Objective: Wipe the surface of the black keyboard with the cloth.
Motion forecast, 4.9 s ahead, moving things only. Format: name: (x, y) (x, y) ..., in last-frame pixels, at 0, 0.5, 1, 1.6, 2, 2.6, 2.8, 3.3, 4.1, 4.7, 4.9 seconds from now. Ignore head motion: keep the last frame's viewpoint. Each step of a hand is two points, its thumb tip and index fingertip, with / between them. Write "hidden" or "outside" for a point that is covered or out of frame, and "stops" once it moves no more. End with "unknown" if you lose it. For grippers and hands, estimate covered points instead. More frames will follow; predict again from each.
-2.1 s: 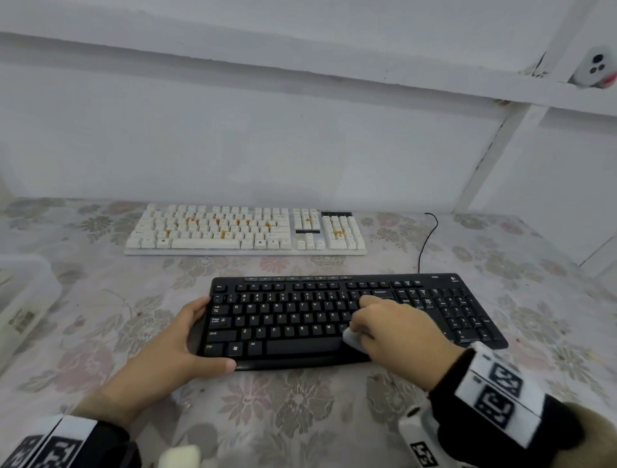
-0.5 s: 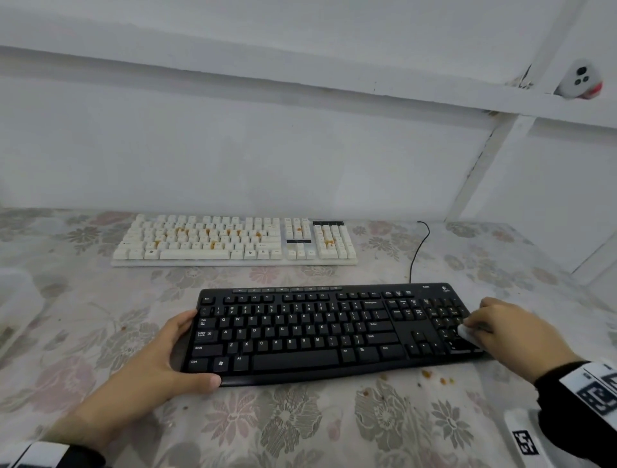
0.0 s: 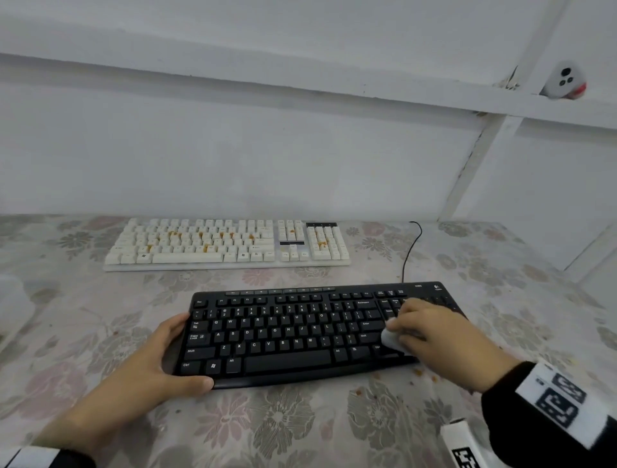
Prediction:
grey cloth: (391, 339) (460, 327) (432, 335) (326, 323) (178, 369) (321, 368) (300, 354) (211, 380) (213, 361) (298, 374) (332, 366)
left hand: (205, 402)/(201, 309) (203, 406)/(203, 310) (204, 404)/(203, 310) (208, 400)/(200, 309) (208, 400)/(210, 325) (205, 408)/(202, 311) (207, 406)/(201, 311) (208, 415)/(201, 312) (212, 404)/(207, 317) (213, 405)/(203, 312) (207, 407)/(202, 308)
right hand: (397, 332)/(386, 334) (453, 319)/(466, 331) (435, 326)/(444, 342) (317, 321)/(321, 323) (186, 355)/(180, 354) (330, 360)/(313, 369) (296, 343)/(296, 346) (209, 365)/(210, 368) (209, 353)/(211, 353) (297, 367)/(287, 372) (345, 365)/(326, 375)

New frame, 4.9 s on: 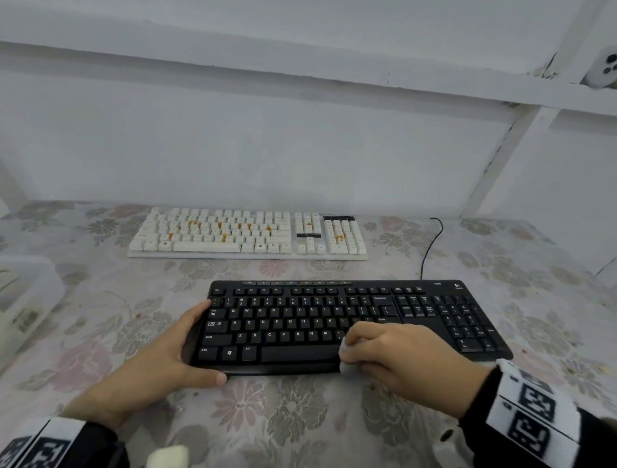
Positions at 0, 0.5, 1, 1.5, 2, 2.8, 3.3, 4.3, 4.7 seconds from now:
grey cloth: (347, 360) (392, 356) (338, 358) (399, 358) (364, 355) (456, 354) (477, 336) (463, 343) (464, 353)
right hand: (359, 360)/(340, 368) (402, 359)/(379, 352) (344, 357)/(328, 354) (407, 353)/(384, 350) (371, 354)/(351, 351) (464, 354)/(440, 348) (481, 336)/(461, 330) (468, 348)/(446, 340) (475, 360)/(450, 349)

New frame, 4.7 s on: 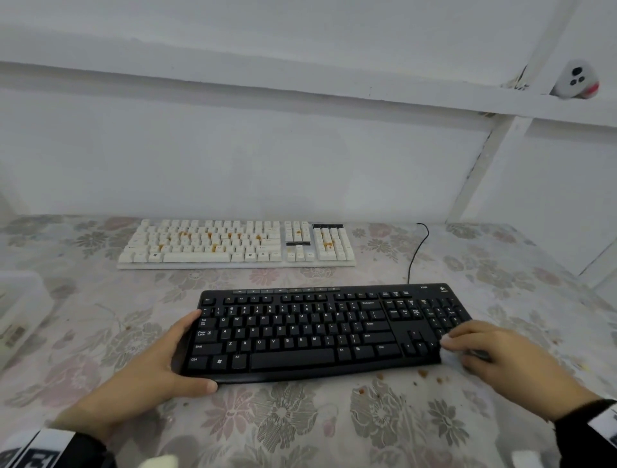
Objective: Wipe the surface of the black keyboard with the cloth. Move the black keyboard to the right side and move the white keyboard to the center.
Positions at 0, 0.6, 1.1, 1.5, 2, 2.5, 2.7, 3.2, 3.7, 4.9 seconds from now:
black keyboard: (334, 330) (335, 327) (336, 325) (363, 322) (363, 322) (363, 322) (363, 322) (363, 322) (363, 322) (327, 329)
grey cloth: (449, 354) (505, 346) (511, 380) (261, 339) outside outside outside outside hidden hidden
left hand: (208, 404)/(207, 305) (212, 406)/(212, 308) (221, 383)/(206, 312) (10, 412)/(63, 295) outside outside outside outside outside (217, 404)/(212, 309)
right hand: (460, 360)/(436, 351) (501, 349)/(492, 340) (471, 359)/(474, 343) (250, 285)/(233, 293) outside outside outside outside (121, 325)/(157, 272) (449, 365)/(442, 321)

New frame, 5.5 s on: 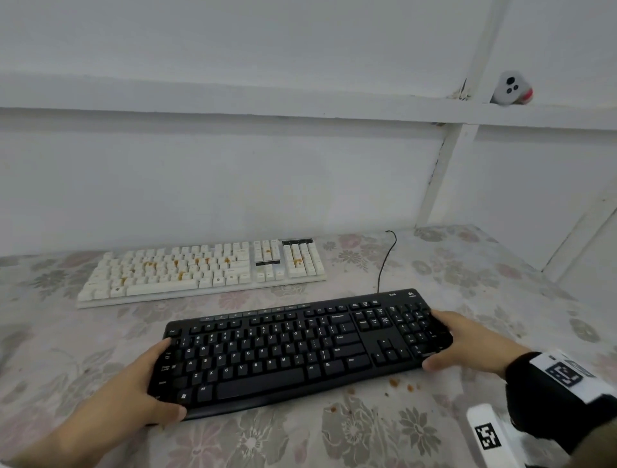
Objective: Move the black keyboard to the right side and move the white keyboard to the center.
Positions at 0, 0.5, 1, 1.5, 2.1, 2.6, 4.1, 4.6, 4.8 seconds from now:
black keyboard: (304, 348) (373, 314) (423, 281) (408, 266) (396, 261) (391, 259) (421, 251) stops
white keyboard: (206, 270) (206, 270) (206, 270) (206, 270) (206, 270) (206, 270) (211, 270) (211, 279) (209, 293)
left hand: (179, 436)/(185, 339) (313, 363)/(292, 304) (378, 312)/(368, 282) (367, 288)/(341, 261) (360, 280)/(334, 258) (353, 273)/(335, 247) (128, 290)/(113, 277) (114, 308)/(105, 289) (106, 328)/(91, 303)
right hand: (425, 371)/(412, 326) (497, 322)/(480, 288) (530, 286)/(512, 261) (517, 268)/(491, 247) (492, 265)/(484, 244) (473, 261)/(469, 247) (300, 274)/(301, 264) (300, 287)/(308, 275) (303, 302)/(308, 283)

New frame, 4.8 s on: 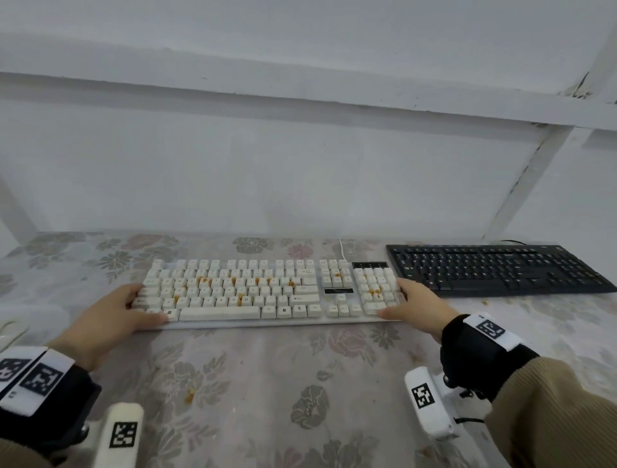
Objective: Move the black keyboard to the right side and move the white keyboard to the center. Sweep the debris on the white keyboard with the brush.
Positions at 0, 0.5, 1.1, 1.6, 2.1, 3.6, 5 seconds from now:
white keyboard: (270, 292) (272, 342) (330, 376) (340, 386) (335, 381) stops
left hand: (173, 321)/(155, 291) (144, 382)/(137, 337) (204, 443)/(178, 372) outside/(193, 395) outside outside outside
right hand: (376, 317)/(379, 295) (409, 367)/(405, 338) (482, 413)/(472, 378) (494, 415)/(494, 391) (239, 338)/(256, 285) outside (31, 266)/(55, 257)

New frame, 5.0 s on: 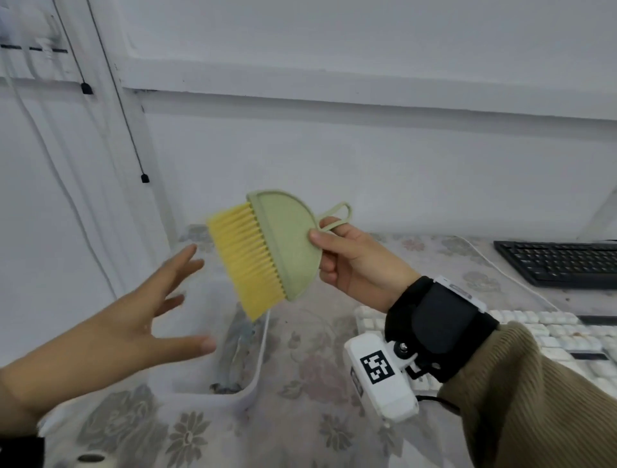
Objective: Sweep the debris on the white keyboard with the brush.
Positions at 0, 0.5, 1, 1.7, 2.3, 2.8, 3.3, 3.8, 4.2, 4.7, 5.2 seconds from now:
white keyboard: (525, 343) (525, 343) (528, 356) (504, 350) (503, 347) (504, 350) (500, 349) (498, 350) (500, 350) (501, 349) (508, 347)
green hand brush with yellow bristles: (273, 249) (527, 278) outside outside outside outside outside outside outside outside outside
left hand: (206, 360)/(197, 238) (458, 390)/(369, 293) (512, 423)/(401, 316) (419, 410)/(383, 314) (413, 408)/(387, 312) (416, 411)/(387, 309) (411, 408)/(380, 307) (407, 407)/(381, 310) (410, 411)/(380, 308) (412, 408)/(381, 307) (417, 405)/(387, 306)
right hand: (312, 236)/(326, 230) (559, 258)/(561, 248) outside outside outside outside outside outside outside outside outside

